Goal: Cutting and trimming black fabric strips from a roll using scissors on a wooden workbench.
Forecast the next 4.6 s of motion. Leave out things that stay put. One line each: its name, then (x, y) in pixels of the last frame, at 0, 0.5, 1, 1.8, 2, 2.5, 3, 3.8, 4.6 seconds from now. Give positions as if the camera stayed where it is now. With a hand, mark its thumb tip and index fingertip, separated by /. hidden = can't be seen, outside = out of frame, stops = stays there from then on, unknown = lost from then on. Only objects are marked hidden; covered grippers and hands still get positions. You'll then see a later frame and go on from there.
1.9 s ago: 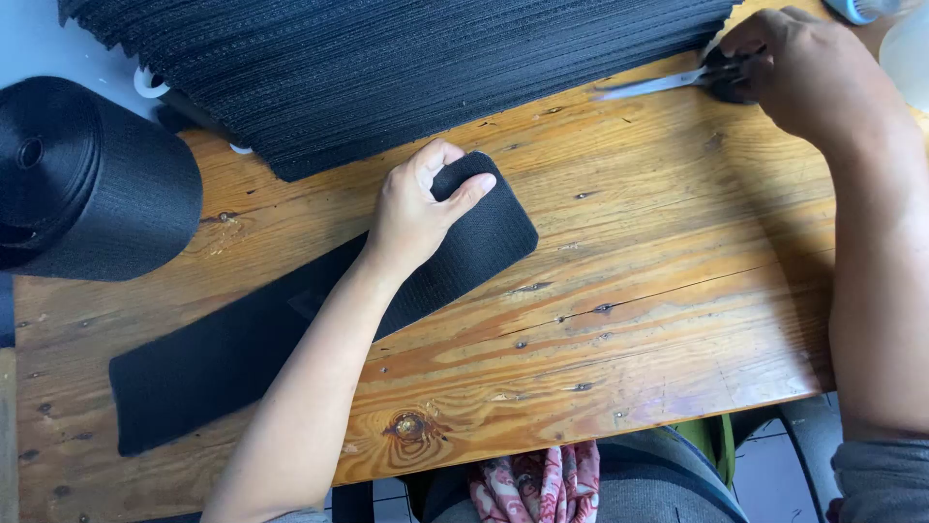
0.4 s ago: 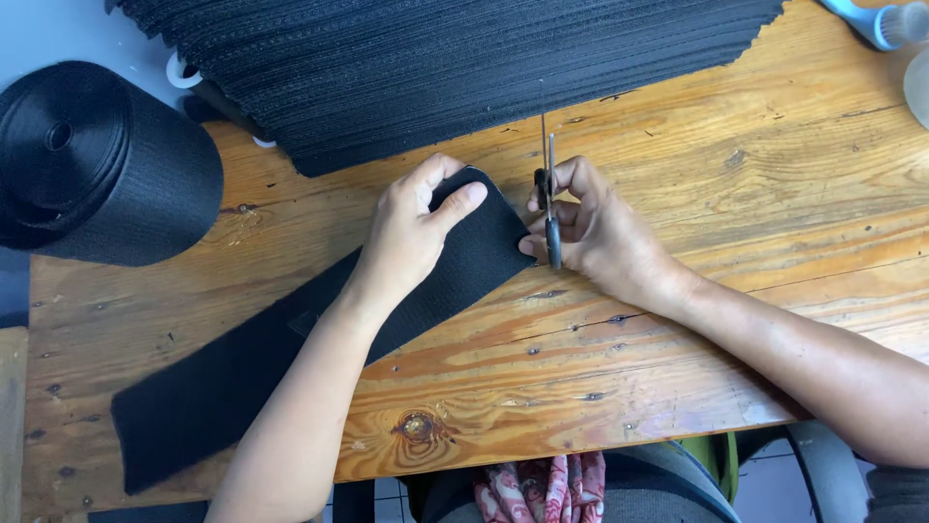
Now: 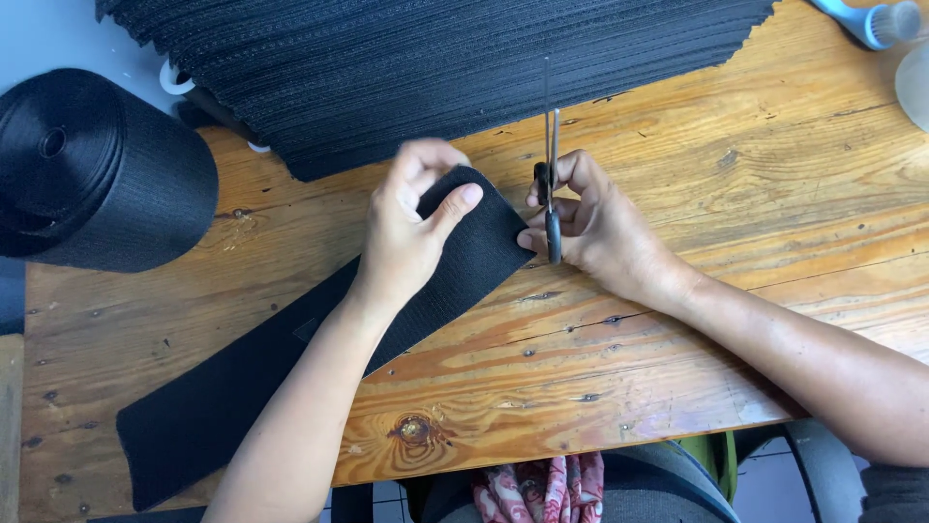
black fabric strip with logo: (311, 331) (311, 335) (308, 330) (313, 328) (314, 326) (297, 322) (292, 323) stops
black-handled scissors: (550, 193) (552, 189) (555, 178) (555, 175) (556, 174) (545, 203) (539, 235) stops
left hand: (477, 184)/(461, 161) (473, 183)/(475, 180) (475, 186)/(473, 177) (491, 207)/(491, 173) (493, 208)/(492, 174) (458, 198)/(444, 141) (455, 197)/(433, 151) (465, 204)/(418, 144) (459, 199)/(403, 136)
right hand: (523, 239)/(541, 191) (526, 240)/(543, 193) (528, 239)/(544, 188) (531, 232)/(546, 183) (529, 234)/(543, 183) (551, 263)/(558, 217) (546, 294)/(564, 256) (546, 297)/(575, 265) (536, 287)/(572, 263)

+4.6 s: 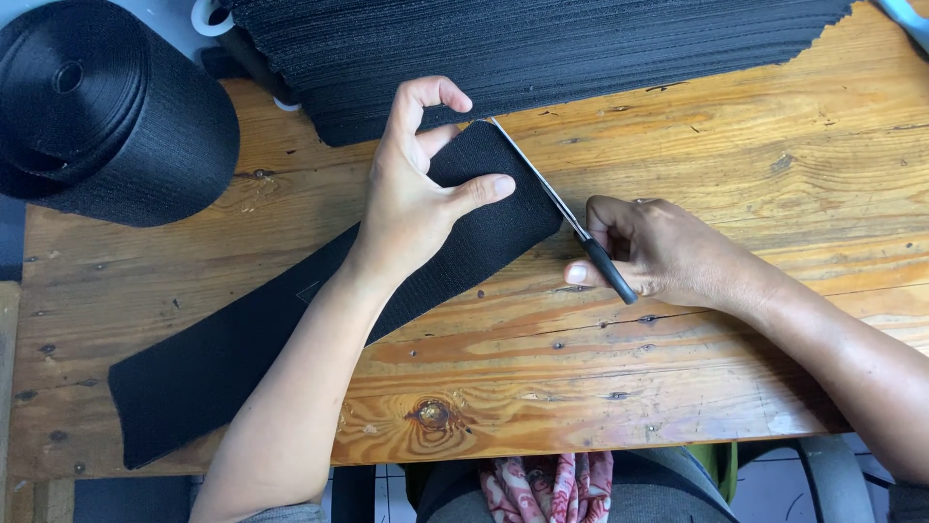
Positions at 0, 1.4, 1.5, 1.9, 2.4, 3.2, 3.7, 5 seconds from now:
black fabric strip with logo: (319, 293) (330, 293) (328, 293) (333, 292) (329, 294) (340, 301) (353, 307) (359, 309)
black-handled scissors: (575, 227) (668, 147) (674, 174) (686, 118) (611, 171) (635, 149) (602, 180) (590, 232)
left hand: (512, 178)/(463, 104) (517, 182)/(471, 114) (512, 179)/(468, 109) (517, 183)/(471, 113) (522, 188)/(502, 112) (497, 154)/(475, 148) (425, 102)/(418, 105) (394, 89)/(409, 70)
right hand: (571, 278)/(609, 257) (656, 192)/(697, 181) (676, 206)/(711, 220) (646, 206)/(662, 168) (567, 233)/(595, 183) (576, 213)/(613, 160) (565, 228)/(575, 209) (548, 279)/(570, 265)

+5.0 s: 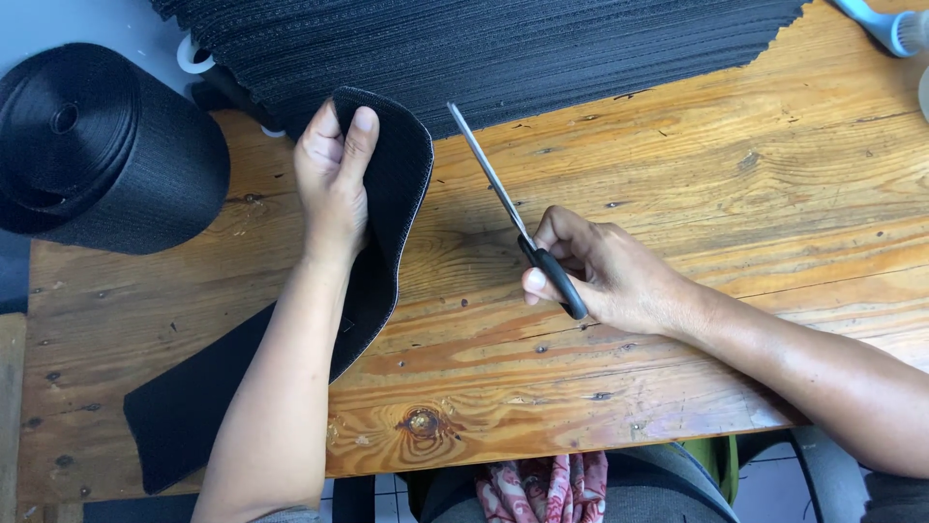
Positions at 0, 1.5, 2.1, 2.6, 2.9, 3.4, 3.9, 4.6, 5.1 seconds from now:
black fabric strip with logo: (343, 323) (418, 290) (564, 169) (537, 139) (532, 146) (523, 161) (533, 202) (548, 228) (532, 196)
black-handled scissors: (524, 237) (748, 136) stops
left hand: (365, 113)/(380, 94) (583, 197)/(571, 128) (376, 259)/(362, 246) (327, 186)/(304, 189) (315, 178)/(299, 148) (304, 175)/(289, 159) (324, 183)/(312, 171) (332, 184)/(320, 155) (279, 151)/(284, 134)
right hand: (525, 285)/(546, 269) (591, 189)/(608, 211) (823, 56)/(809, 70) (808, 62)/(795, 64) (805, 81)/(790, 74) (779, 127)/(786, 100) (686, 181)/(687, 145) (616, 208)/(611, 205) (608, 189)/(603, 185)

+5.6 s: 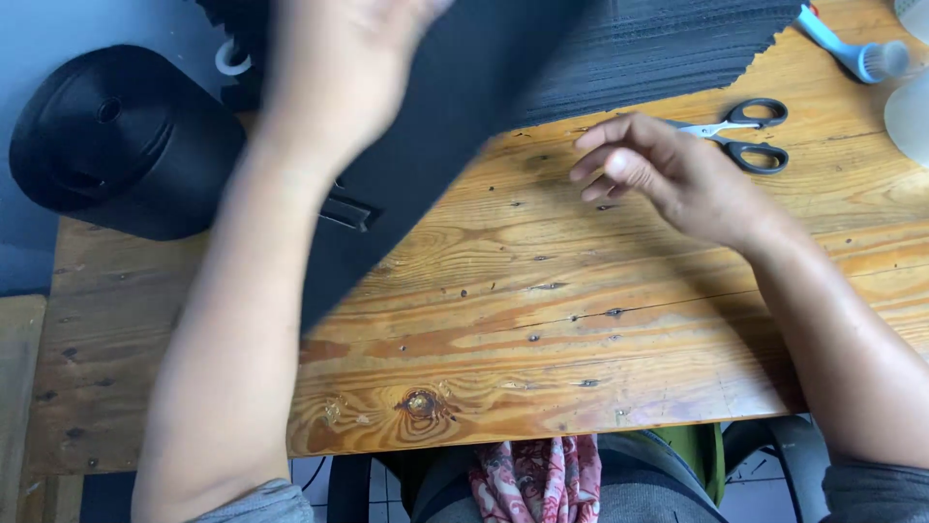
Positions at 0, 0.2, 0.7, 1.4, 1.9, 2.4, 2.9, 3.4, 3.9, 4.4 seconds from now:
black fabric strip with logo: (370, 196) (365, 236) (353, 260) (368, 259) (527, 208) (553, 188) (550, 175) stops
left hand: (475, 26)/(444, 49) (518, 160)/(523, 160) (513, 193)/(521, 175) (533, 191)/(521, 181) (387, 231)/(379, 206) (344, 206)/(329, 221) (333, 191)/(334, 197) (331, 199)/(325, 195) stops
right hand: (613, 163)/(582, 151) (605, 158)/(582, 185) (578, 224)/(573, 232) (592, 206)/(602, 224) (729, 144)/(757, 165) (767, 126)/(779, 141) (767, 123)/(772, 136) (773, 118)/(806, 134) stops

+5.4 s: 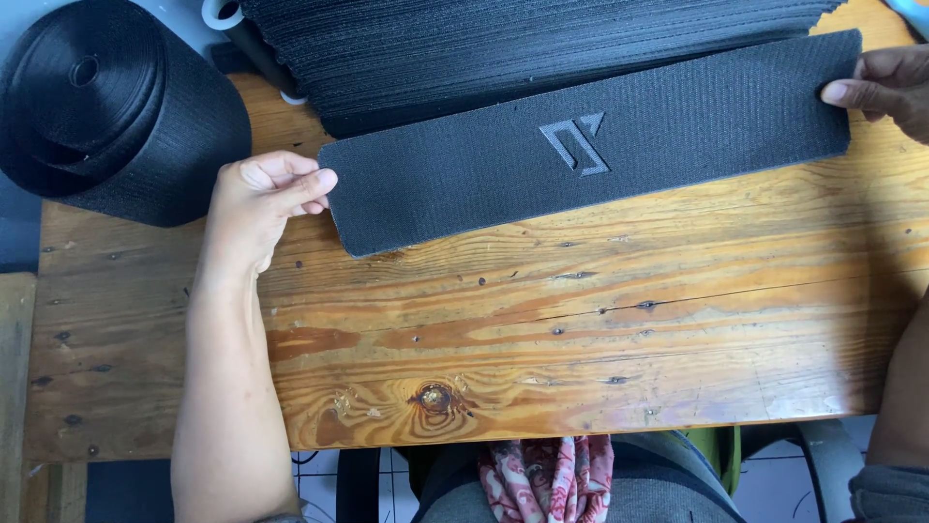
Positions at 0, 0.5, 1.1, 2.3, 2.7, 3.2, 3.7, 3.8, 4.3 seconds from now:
black fabric strip with logo: (581, 144) (580, 145) (580, 146) (420, 236) (414, 240) stops
left hand: (332, 179)/(327, 177) (333, 180)/(329, 178) (335, 182)/(330, 179) (201, 275)/(191, 272) (196, 273)/(181, 267) (197, 274)/(183, 268) (199, 274)/(185, 269) (199, 274)/(185, 269) (183, 287)/(170, 279)
right hand: (825, 86)/(860, 107) (825, 86)/(859, 107) (821, 85)/(857, 107) (650, 179)/(681, 206) (636, 190)/(671, 212) (637, 190)/(668, 211) (637, 193)/(669, 211) (637, 193)/(671, 212) (642, 181)/(676, 201)

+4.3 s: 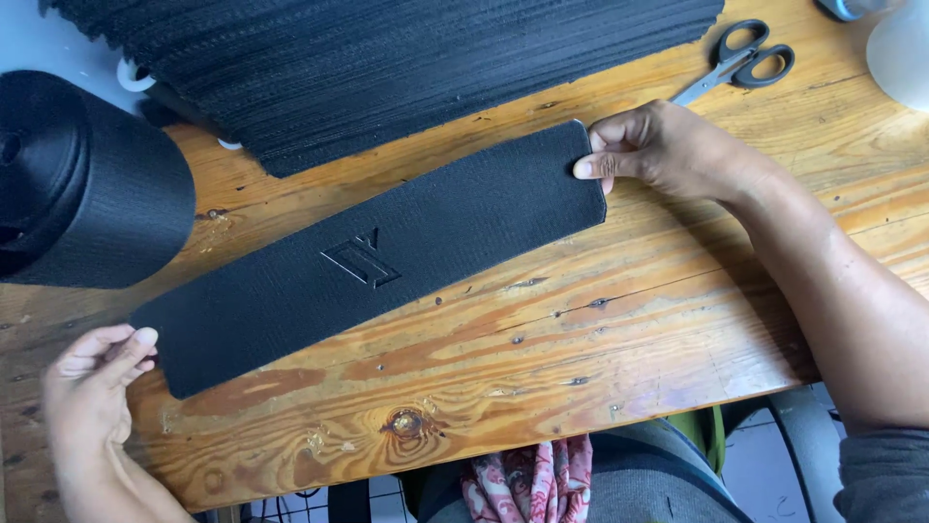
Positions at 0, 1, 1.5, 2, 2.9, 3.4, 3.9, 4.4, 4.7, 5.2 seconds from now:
black fabric strip with logo: (369, 257) (368, 255) (366, 258) (369, 258) (365, 260) (364, 260) (377, 237) (375, 244) (349, 270) (344, 291)
left hand: (146, 336)/(131, 329) (144, 336)/(132, 333) (146, 335)/(130, 333) (148, 336)/(132, 333) (140, 340)/(123, 335) (141, 338)/(122, 337) (158, 303)/(143, 303) (203, 263)/(194, 255) (494, 165)/(491, 107) (523, 153)/(525, 158)
right hand: (578, 173)/(614, 188) (578, 169)/(609, 181) (574, 173)/(608, 187) (575, 175)/(603, 187) (574, 173)/(602, 189) (576, 172)/(611, 189) (586, 157)/(616, 174) (582, 167)/(611, 183) (560, 193)/(577, 203) (546, 204)/(570, 214)

